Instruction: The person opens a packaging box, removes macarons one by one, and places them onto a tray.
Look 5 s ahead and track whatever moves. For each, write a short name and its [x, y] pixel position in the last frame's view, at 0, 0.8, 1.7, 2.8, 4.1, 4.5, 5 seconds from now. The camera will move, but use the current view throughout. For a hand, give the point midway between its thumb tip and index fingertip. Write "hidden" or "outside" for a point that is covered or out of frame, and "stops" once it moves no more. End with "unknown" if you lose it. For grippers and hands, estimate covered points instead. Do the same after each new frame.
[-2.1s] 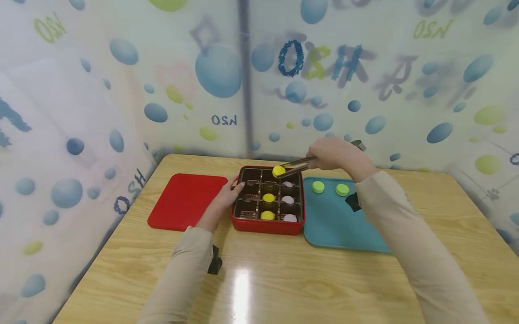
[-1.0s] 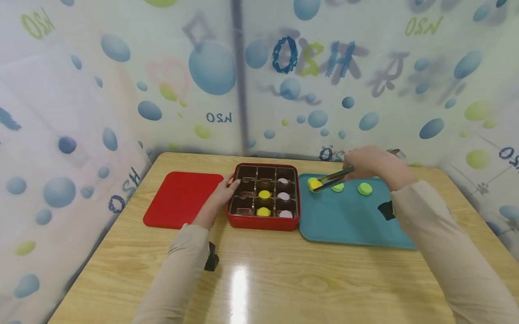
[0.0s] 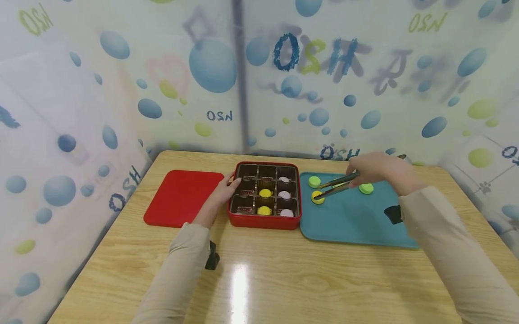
metal tongs: [354, 179] [329, 168] [293, 173] [295, 173] [345, 169] [366, 174] [375, 182]
yellow macaron: [265, 193] [265, 193] [265, 193] [263, 189] [304, 179] [325, 183] [342, 198]
right hand: [343, 184] [319, 171] [288, 178] [289, 181] [337, 177] [357, 183] [369, 190]

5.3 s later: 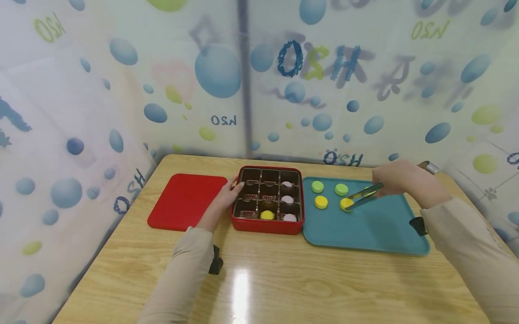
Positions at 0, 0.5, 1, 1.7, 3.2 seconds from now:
metal tongs: [378, 187] [374, 181] [342, 185] [306, 191] [308, 183]
yellow macaron: [267, 215] [267, 215] [267, 215] [267, 215] [269, 204]
right hand: [373, 195] [359, 185] [331, 189] [300, 200] [303, 194]

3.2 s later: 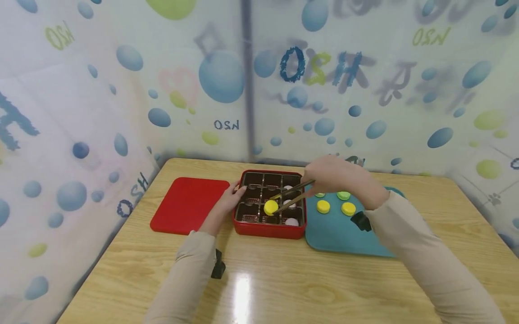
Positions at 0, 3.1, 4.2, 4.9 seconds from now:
metal tongs: [310, 187] hidden [348, 174] [318, 170]
yellow macaron: [271, 208] hidden [375, 212] [375, 212]

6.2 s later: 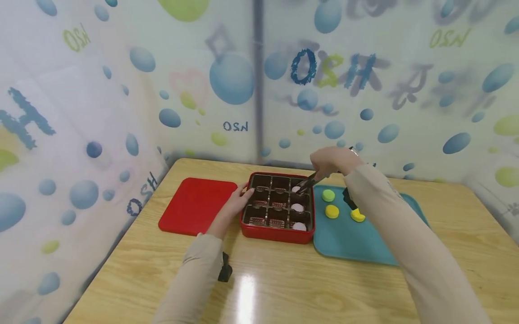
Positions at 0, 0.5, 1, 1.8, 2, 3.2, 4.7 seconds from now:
metal tongs: [318, 175] [327, 170] [341, 168] [374, 186] [378, 191] [366, 196] [318, 189]
pale pink macaron: [296, 189] [297, 183] [305, 180] [328, 197] [333, 205] [336, 230] [336, 230]
right hand: [317, 179] [326, 177] [337, 176] [363, 195] [367, 201] [356, 201] [314, 196]

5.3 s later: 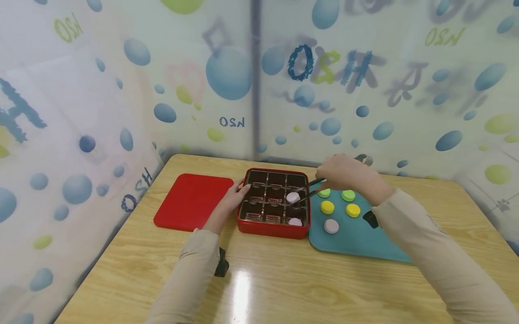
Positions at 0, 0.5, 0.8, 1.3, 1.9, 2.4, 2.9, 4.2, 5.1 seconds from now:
metal tongs: [324, 184] [338, 181] [349, 181] [380, 187] [409, 210] [412, 218] [402, 207] [330, 201] [325, 206]
pale pink macaron: [293, 197] [297, 192] [304, 190] [326, 192] [354, 214] [358, 227] stops
right hand: [320, 191] [333, 189] [341, 186] [369, 190] [397, 212] [398, 222] [386, 209] [329, 210] [322, 213]

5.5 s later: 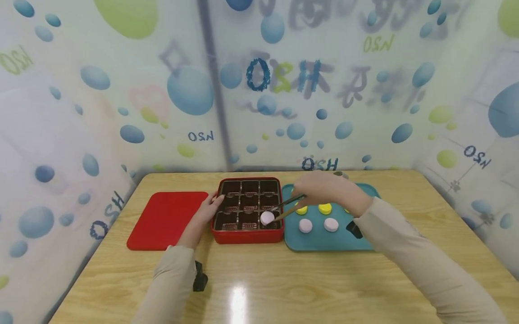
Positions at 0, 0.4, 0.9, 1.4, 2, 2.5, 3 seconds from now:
metal tongs: [299, 201] [310, 193] [351, 190] [389, 202] [395, 214] [392, 202] [390, 212]
pale pink macaron: [267, 218] [275, 208] [307, 199] [344, 210] [350, 223] stops
right hand: [295, 210] [306, 204] [341, 198] [377, 208] [383, 218] [383, 200] [379, 207]

